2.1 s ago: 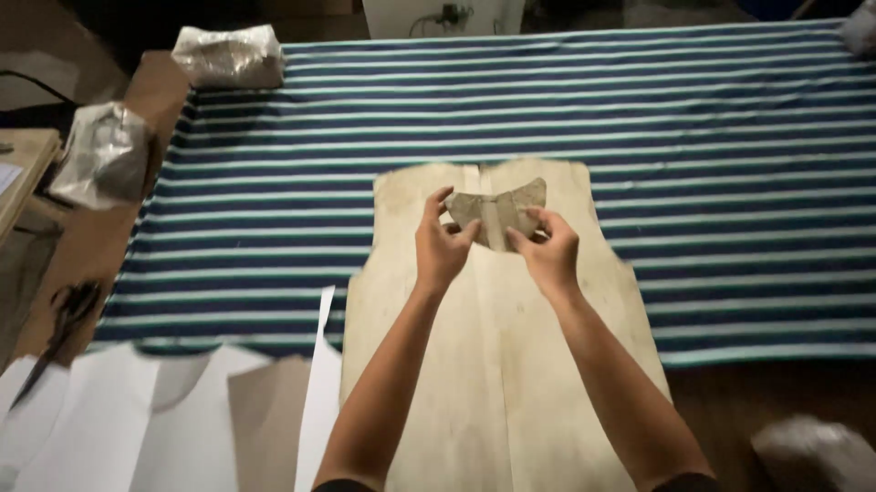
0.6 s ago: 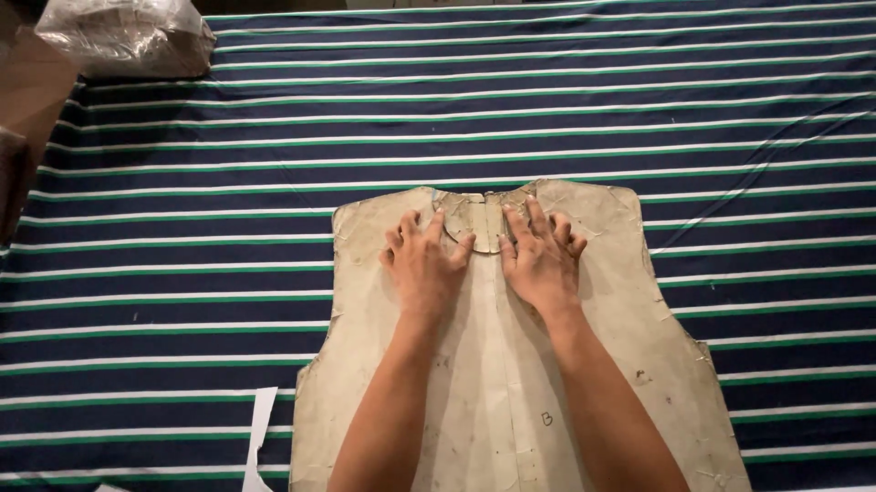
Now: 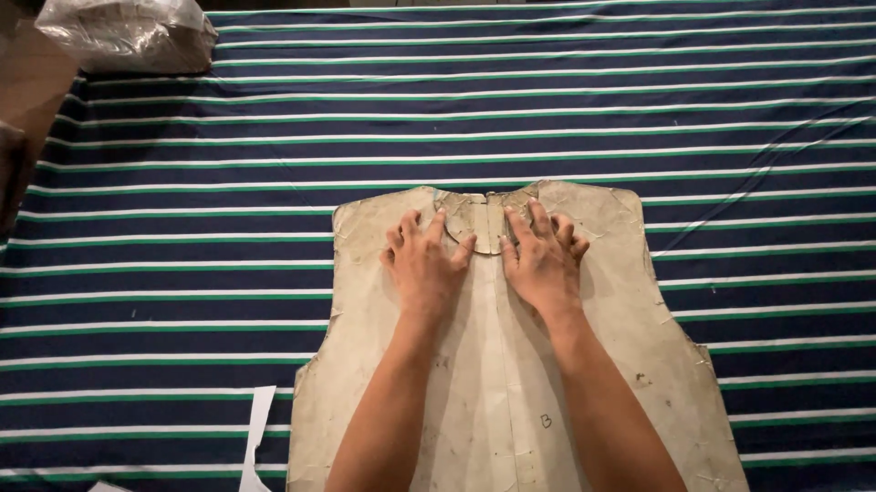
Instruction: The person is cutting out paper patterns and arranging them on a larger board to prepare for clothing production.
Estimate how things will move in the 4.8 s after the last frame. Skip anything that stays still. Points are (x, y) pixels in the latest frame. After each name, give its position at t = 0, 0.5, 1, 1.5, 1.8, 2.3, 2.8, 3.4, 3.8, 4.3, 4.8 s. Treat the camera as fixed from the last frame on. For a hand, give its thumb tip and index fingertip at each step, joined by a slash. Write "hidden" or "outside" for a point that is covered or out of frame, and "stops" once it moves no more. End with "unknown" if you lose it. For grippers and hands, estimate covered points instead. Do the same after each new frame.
small curved cardboard neckline piece: (486, 224) (487, 224) (486, 225) (486, 225) (486, 224) (486, 226) (486, 227) (486, 228) (484, 231) (475, 231) (467, 227)
left hand: (473, 240)/(441, 214) (472, 240)/(441, 213) (472, 240)/(440, 214) (472, 240)/(439, 214) (471, 241)/(441, 214) (472, 241)/(440, 214) (477, 252)/(439, 215) (477, 252)/(438, 214) (475, 256)/(437, 217) (479, 254)/(423, 212) (417, 383)/(399, 340)
right hand: (506, 245)/(509, 211) (504, 245)/(508, 212) (504, 245)/(508, 212) (504, 245)/(507, 211) (504, 245)/(508, 212) (504, 245)/(508, 213) (502, 248)/(508, 213) (501, 248)/(509, 213) (497, 250)/(507, 215) (488, 248)/(497, 220) (602, 283)/(610, 264)

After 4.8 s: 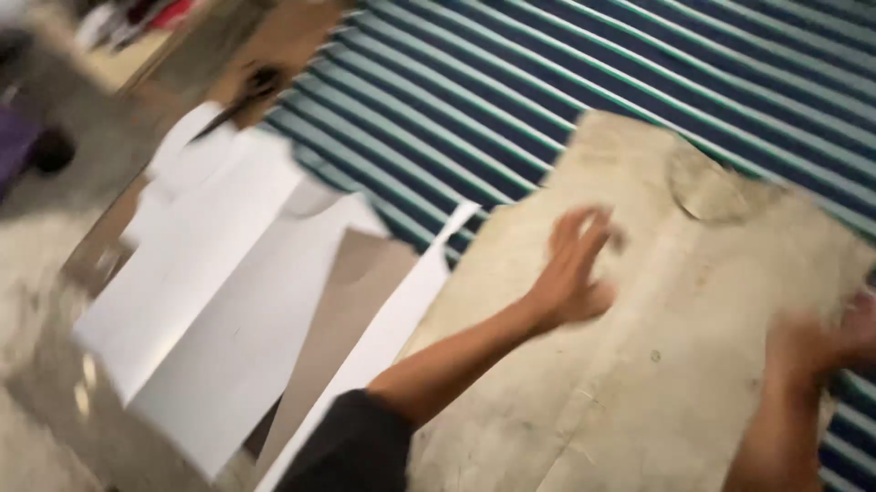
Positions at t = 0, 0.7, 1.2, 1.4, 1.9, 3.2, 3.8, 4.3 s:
left hand: (599, 286)/(617, 246) (185, 461)/(203, 427) (48, 439)/(64, 411) (56, 415)/(72, 392) (83, 371)/(100, 355) (267, 265)/(282, 244) stops
right hand: (762, 333)/(786, 321) (585, 473)/(594, 437) (370, 488)/(379, 452) outside/(361, 462) outside/(291, 460) (280, 274)/(292, 248) stops

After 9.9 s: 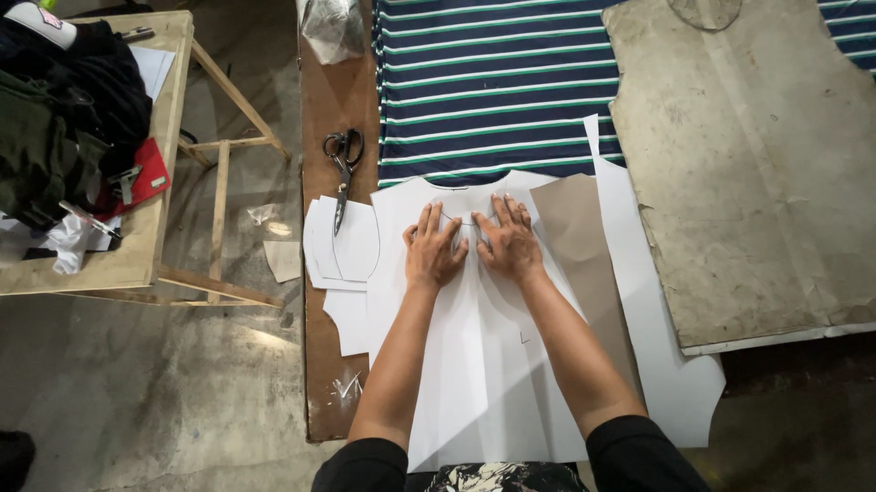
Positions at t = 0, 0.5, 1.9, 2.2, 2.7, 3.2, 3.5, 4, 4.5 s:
left hand: (464, 242)/(459, 221) (463, 242)/(459, 221) (468, 228)/(459, 209) (465, 222)/(457, 200) (463, 222)/(459, 197) (451, 221)/(447, 200) (451, 219)/(447, 198) (425, 228)/(420, 209) (429, 365)/(421, 348)
right hand: (483, 243)/(475, 212) (482, 244)/(475, 213) (477, 242)/(473, 216) (477, 230)/(475, 208) (474, 221)/(475, 196) (479, 222)/(487, 193) (479, 221)/(486, 192) (606, 284)/(610, 264) (753, 454)/(770, 437)

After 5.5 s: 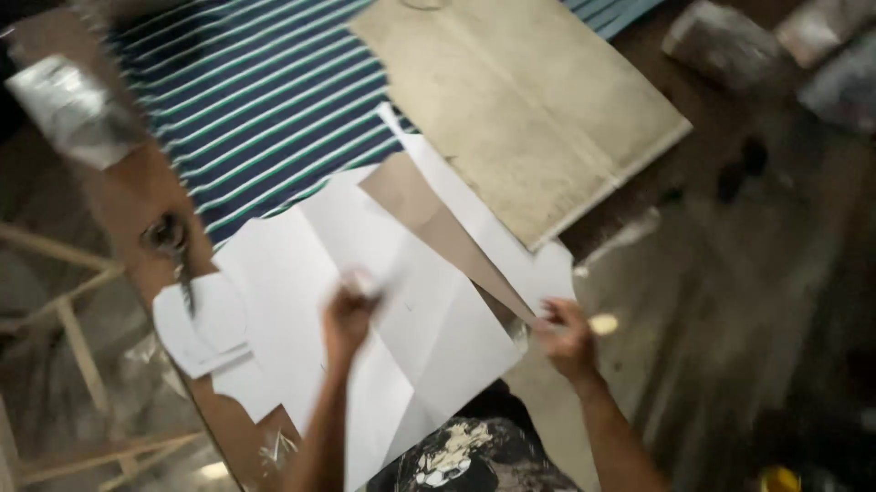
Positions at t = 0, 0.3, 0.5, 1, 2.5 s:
small curved white paper neckline piece: (367, 284) (430, 357) (436, 373) (526, 347) (548, 324)
left hand: (368, 291)/(361, 278) (429, 369)/(426, 354) (424, 367)/(422, 366) (521, 336)/(517, 336) (550, 328)/(554, 333)
right hand: (539, 320)/(542, 302) (446, 356)/(442, 343) (446, 368)/(445, 359) (576, 308)/(571, 295) (640, 198)/(630, 193)

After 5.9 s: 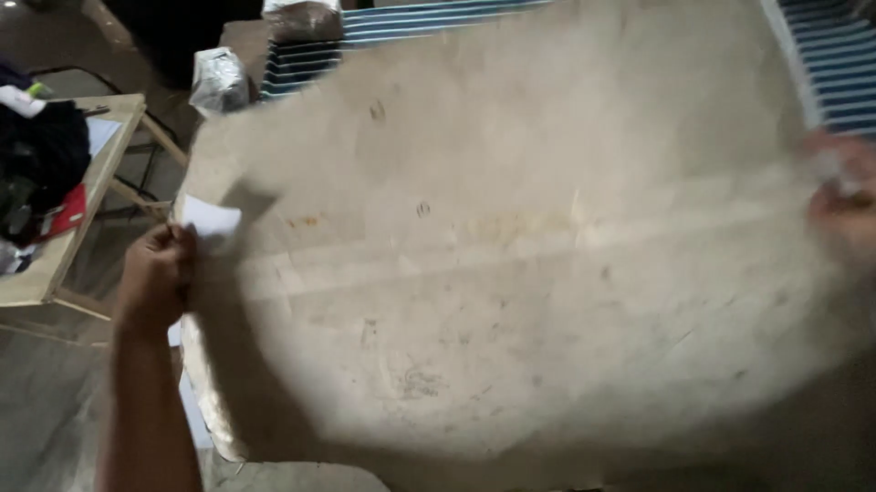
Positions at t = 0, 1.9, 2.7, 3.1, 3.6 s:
large beige cardboard shirt pattern: (500, 253) (321, 243) (329, 328) stops
small curved white paper neckline piece: (209, 220) hidden (593, 285) (620, 270) (628, 276)
white marker pen: hidden (648, 275) (660, 294) (708, 274) (668, 287)

